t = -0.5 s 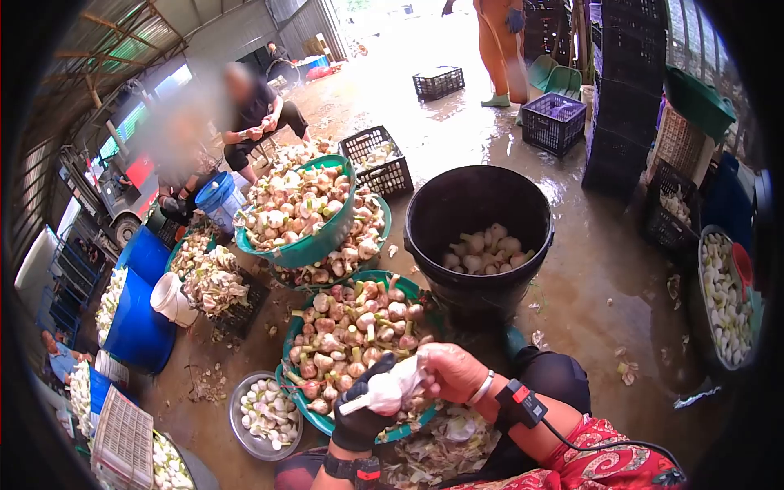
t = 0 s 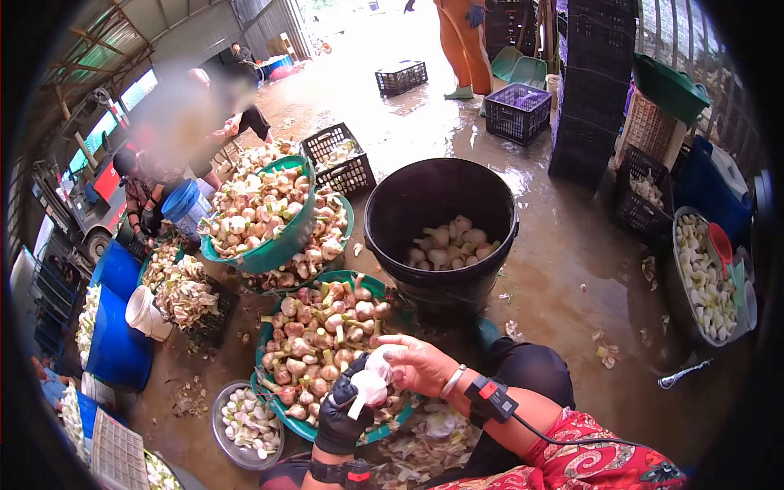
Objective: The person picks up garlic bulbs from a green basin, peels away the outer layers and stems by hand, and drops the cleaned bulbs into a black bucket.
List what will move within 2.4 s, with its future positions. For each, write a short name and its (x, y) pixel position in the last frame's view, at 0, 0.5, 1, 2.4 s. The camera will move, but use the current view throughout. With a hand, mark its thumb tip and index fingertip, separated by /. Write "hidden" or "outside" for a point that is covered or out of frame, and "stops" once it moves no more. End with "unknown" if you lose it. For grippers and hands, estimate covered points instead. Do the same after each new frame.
white garlic bulb with stem: (369, 387) (347, 389) (353, 366) (364, 381)
left hand: (352, 387)/(366, 359) (349, 389)/(347, 362) (358, 377)/(347, 351) (363, 385)/(361, 362)
right hand: (384, 350)/(378, 347) (399, 325)/(397, 335) (371, 375)/(373, 373) (390, 364)/(381, 364)

